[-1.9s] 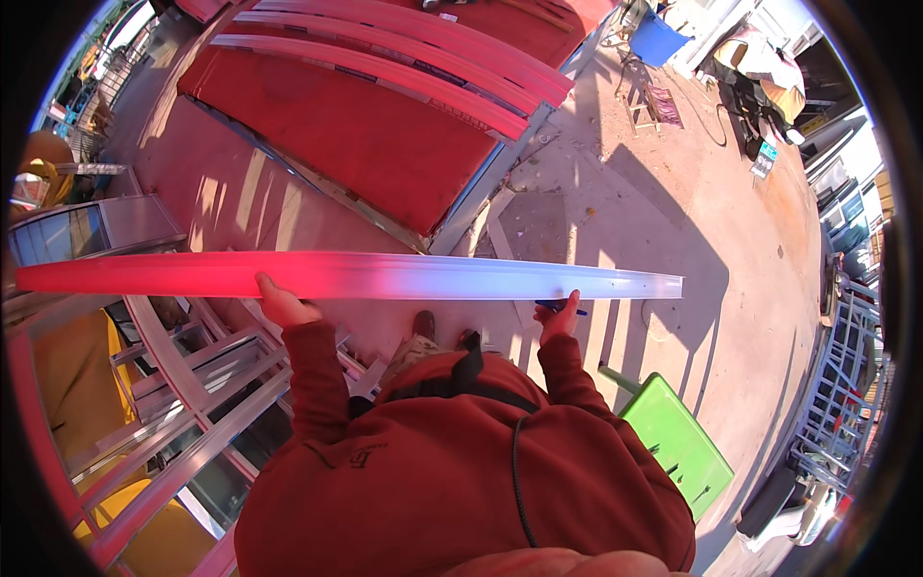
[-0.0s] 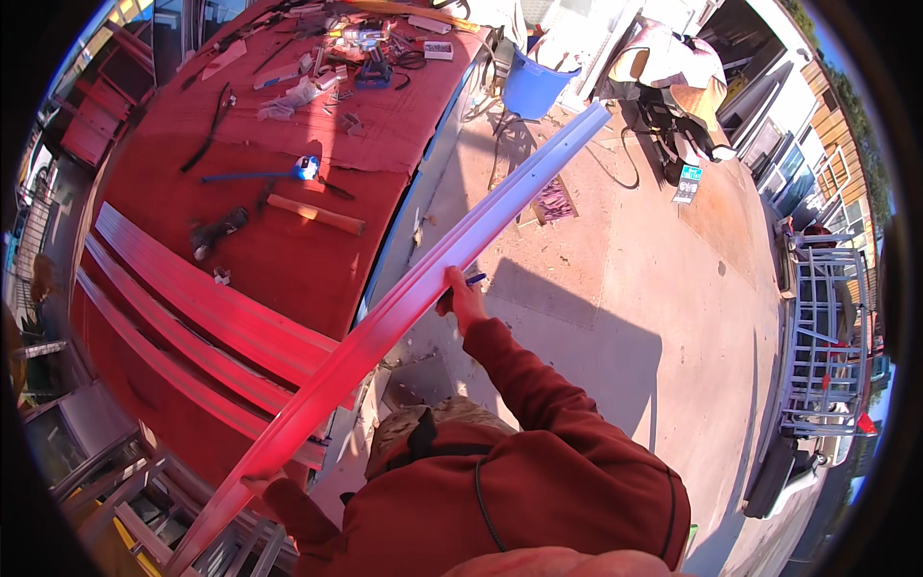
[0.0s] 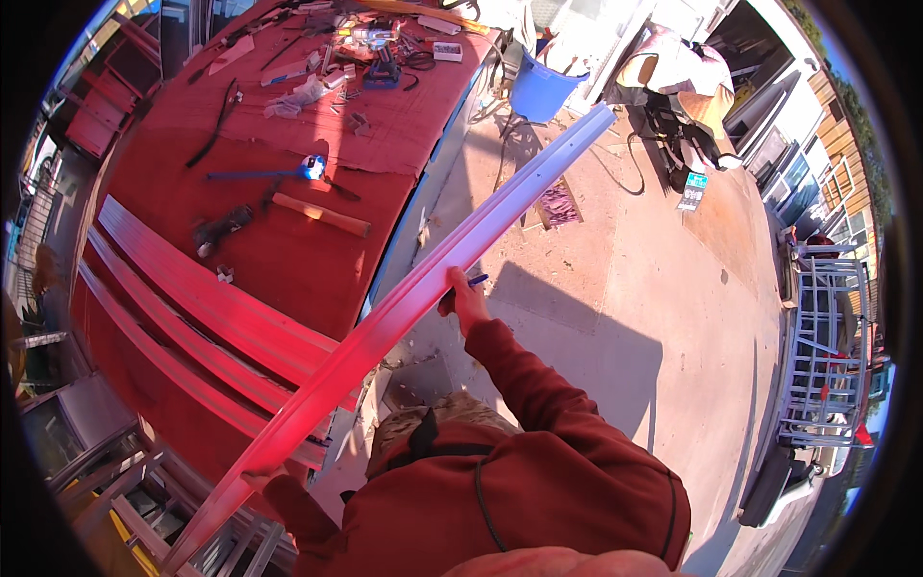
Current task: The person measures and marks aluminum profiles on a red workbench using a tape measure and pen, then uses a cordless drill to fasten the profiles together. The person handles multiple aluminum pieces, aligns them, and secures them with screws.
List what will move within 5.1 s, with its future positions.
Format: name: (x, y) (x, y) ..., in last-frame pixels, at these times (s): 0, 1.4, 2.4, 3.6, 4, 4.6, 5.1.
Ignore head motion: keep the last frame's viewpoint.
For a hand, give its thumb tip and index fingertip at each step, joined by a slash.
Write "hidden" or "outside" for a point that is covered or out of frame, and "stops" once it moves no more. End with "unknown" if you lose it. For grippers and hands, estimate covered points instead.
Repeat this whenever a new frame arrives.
long aluminum profile with drilled holes: (378, 333) (314, 375) (295, 424) (298, 424) (299, 422) (304, 423) (302, 431)
aluminum profile with printed label film: (164, 359) (164, 359) (164, 359) (196, 402) (193, 395) (176, 387) (173, 405)
blue pen: (475, 280) (408, 220) (307, 397) (303, 400) (324, 415) (320, 426) (319, 434)
left hand: (237, 470)/(240, 459) (321, 358)/(326, 348) (306, 472)/(270, 461) (238, 429)/(232, 421) (266, 454)/(251, 446) (235, 415)/(243, 407) (218, 416)/(232, 407)
right hand: (453, 269)/(443, 287) (386, 208)/(396, 224) (314, 398)/(283, 389) (312, 397)/(289, 389) (316, 433)/(316, 421) (308, 435)/(319, 441) (306, 444)/(321, 450)

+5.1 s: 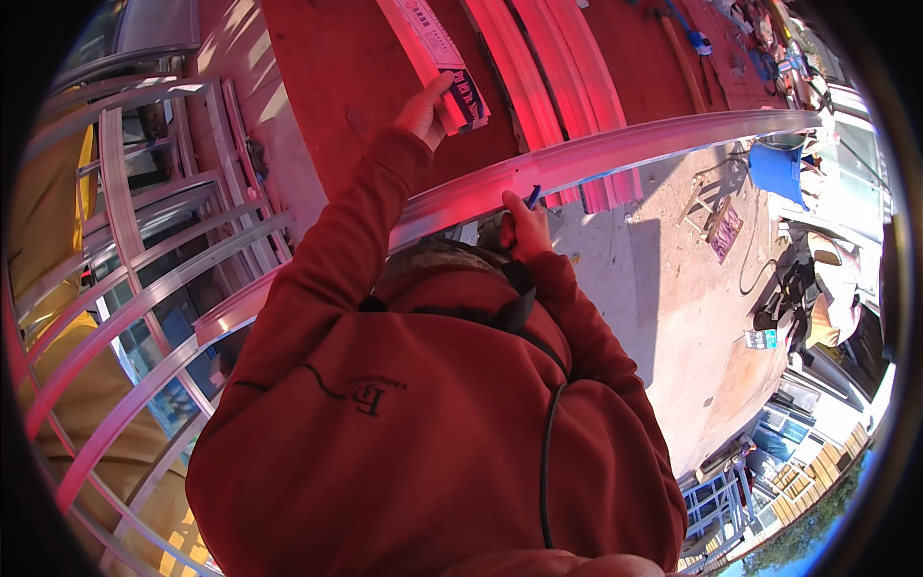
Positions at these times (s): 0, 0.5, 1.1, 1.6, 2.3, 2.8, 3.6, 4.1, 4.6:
long aluminum profile with drilled holes: (516, 177) (517, 181) (516, 176) (515, 176) (509, 174) (507, 174) (496, 168) (491, 169) (486, 171)
aluminum profile with printed label film: (404, 9) (417, 15) (417, 11) (415, 14) (415, 13) (413, 13) (410, 18) (413, 24) (402, 30)
blue pen: (534, 198) (517, 193) (519, 195) (521, 197) (517, 193) (515, 193) (506, 186) (494, 186) (493, 188)
left hand: (444, 73)/(464, 81) (453, 76)/(476, 92) (452, 76)/(475, 95) (452, 78)/(473, 95) (452, 78)/(474, 92) (451, 75)/(474, 93) (454, 81)/(479, 101) (456, 88)/(478, 105) (462, 96)/(477, 108)
right hand: (507, 193)/(510, 211) (502, 198)/(498, 214) (502, 200)/(494, 212) (505, 202)/(491, 210) (500, 198)/(494, 223) (496, 202)/(485, 220) (486, 194)/(477, 217) (476, 192)/(475, 223) (472, 200)/(476, 222)

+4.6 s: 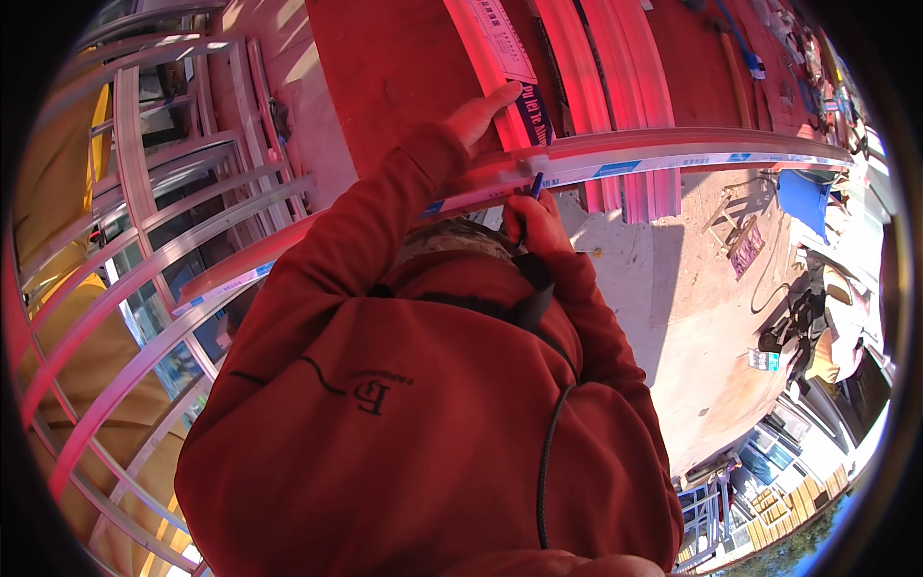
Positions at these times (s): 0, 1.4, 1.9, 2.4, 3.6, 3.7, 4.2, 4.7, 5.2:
long aluminum profile with drilled holes: (531, 167) (532, 185) (539, 187) (540, 189) (529, 209) (499, 215) (407, 140) (307, 339) (172, 409)
aluminum profile with printed label film: (473, 12) outside outside outside stops
blue pen: (537, 186) (544, 209) (546, 204) (571, 220) (685, 201) (693, 210) (593, 308) (422, 331) (370, 295)
left hand: (516, 85)/(528, 99) (451, 66)/(470, 73) (461, 74)/(446, 70) (445, 186)/(428, 148) (462, 244)/(453, 204) (455, 252)/(446, 210) (293, 356)/(224, 325) (252, 358)/(258, 321) (101, 454)/(87, 419)
right hand: (513, 196)/(514, 219) (516, 211)/(519, 222) (523, 204)/(523, 213) (553, 214)/(537, 217) (711, 168)/(699, 179) (719, 178)/(707, 190) (619, 275)/(613, 295) (422, 319)/(409, 321) (363, 291)/(360, 298)

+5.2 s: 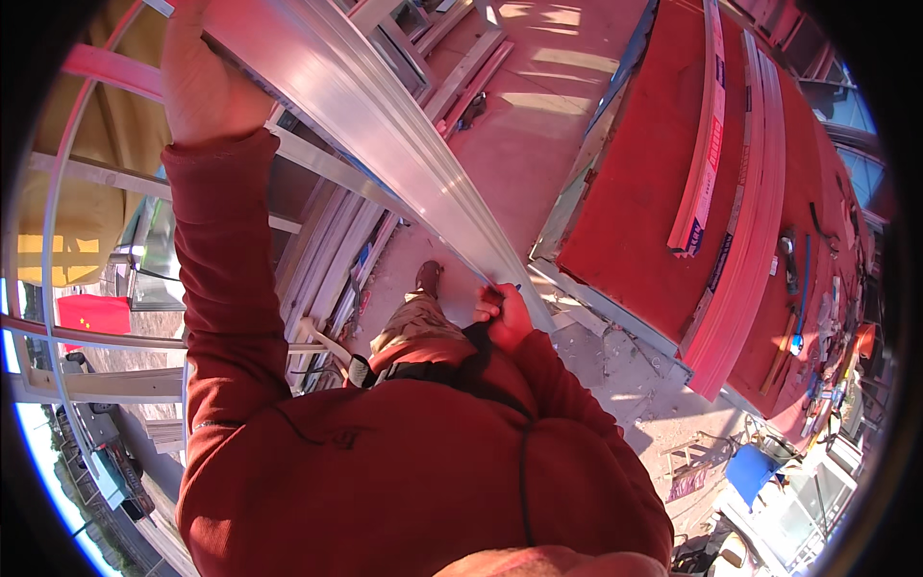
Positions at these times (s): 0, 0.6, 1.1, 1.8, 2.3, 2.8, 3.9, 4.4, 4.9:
long aluminum profile with drilled holes: (368, 123) (229, 47) (248, 41) (269, 46) (269, 44) (260, 17) hidden hidden hidden
aluminum profile with printed label film: (714, 123) (714, 123) (714, 123) (714, 123) (714, 123) (714, 123) (709, 89) stops
blue pen: (498, 291) (414, 196) (449, 217) (467, 237) (543, 191) (673, 124) (692, 168) (736, 224) (766, 291)
left hand: outside (190, 29)/(184, 30) (217, 26)/(218, 32) (228, 34)/(223, 45) (236, 56)/(210, 86) (490, 94)/(485, 81) (695, 72)/(711, 87) (712, 101)/(714, 107) (747, 128)/(754, 133)
right hand: (495, 283)/(488, 285) (407, 168)/(399, 181) (450, 200)/(445, 210) (464, 212)/(455, 222) (538, 168)/(530, 176) (667, 115)/(674, 120) (683, 158)/(691, 173) (736, 216)/(732, 226) (767, 277)/(760, 292)

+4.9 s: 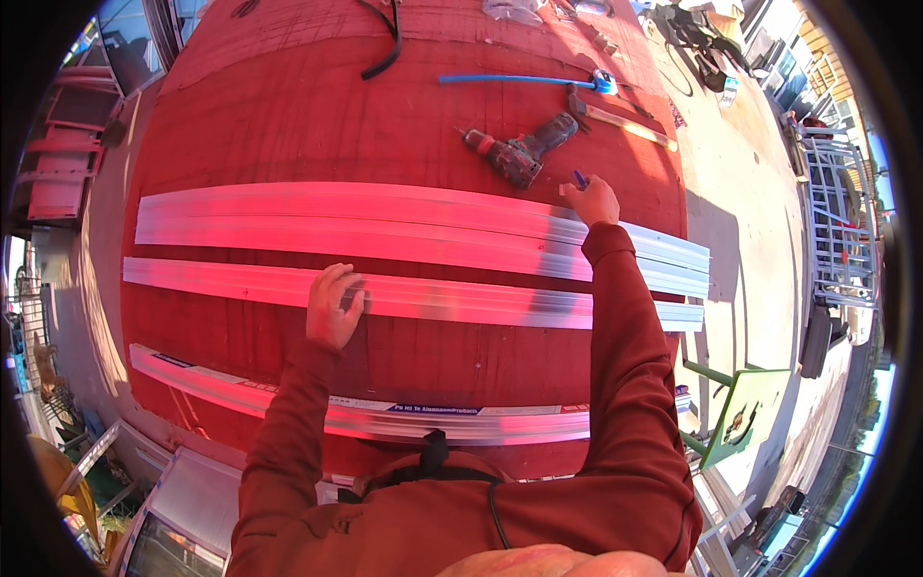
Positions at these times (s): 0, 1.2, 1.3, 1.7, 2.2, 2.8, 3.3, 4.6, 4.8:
blue pen: (581, 182) (650, 45) (663, 47) (793, 322) (541, 418) (375, 467) (342, 478) (345, 461) (349, 450)
blue tape measure: (603, 82) (593, 79) (587, 79) (431, 381) (393, 467) (253, 359) stops
left hand: (356, 295)/(356, 278) (366, 293)/(366, 280) (366, 293)/(365, 279) (367, 301)/(422, 291) (409, 467)/(426, 455) (315, 382)/(310, 352) (324, 484)/(320, 491) (336, 471)/(333, 454) (320, 441)/(325, 408)
right hand: (566, 186)/(581, 188) (624, 29)/(624, 33) (650, 25)/(647, 31) (827, 278)/(816, 249) (556, 386)/(539, 396) (389, 463)/(386, 459) (410, 461)/(385, 473) (337, 464)/(353, 460) (344, 455)/(357, 454)

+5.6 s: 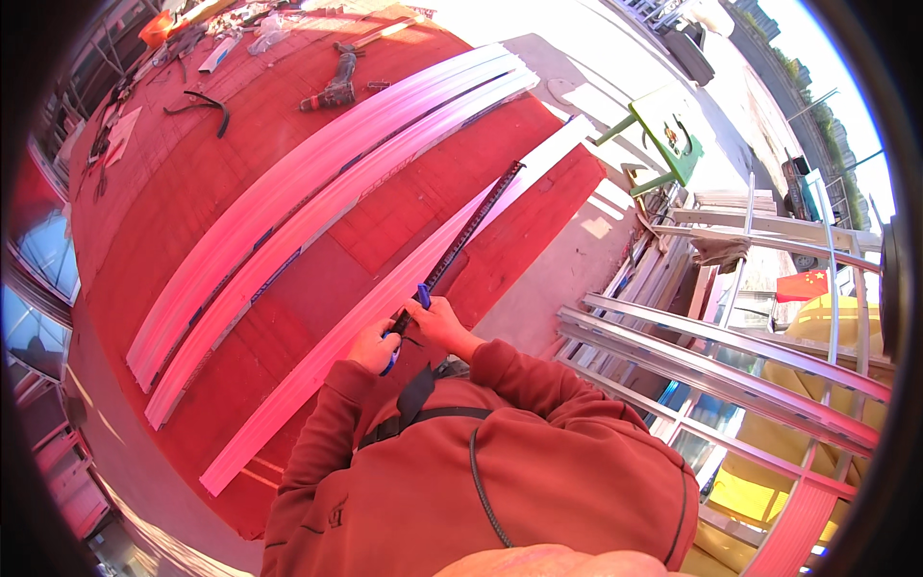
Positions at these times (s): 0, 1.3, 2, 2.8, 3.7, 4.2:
blue pen: (424, 299) (552, 186) (416, 358) (279, 397) (317, 454) (312, 454)
blue tape measure: (387, 351) (375, 378) (251, 498) (220, 500) stops
left hand: (398, 338)/(399, 330) (381, 359)/(376, 363) (257, 480)/(255, 477) (222, 478)/(224, 471) stops
right hand: (407, 298)/(405, 312) (535, 181)/(535, 186) (406, 365)/(399, 356) (283, 407)/(272, 387) (304, 445)/(310, 457) (299, 445)/(305, 457)

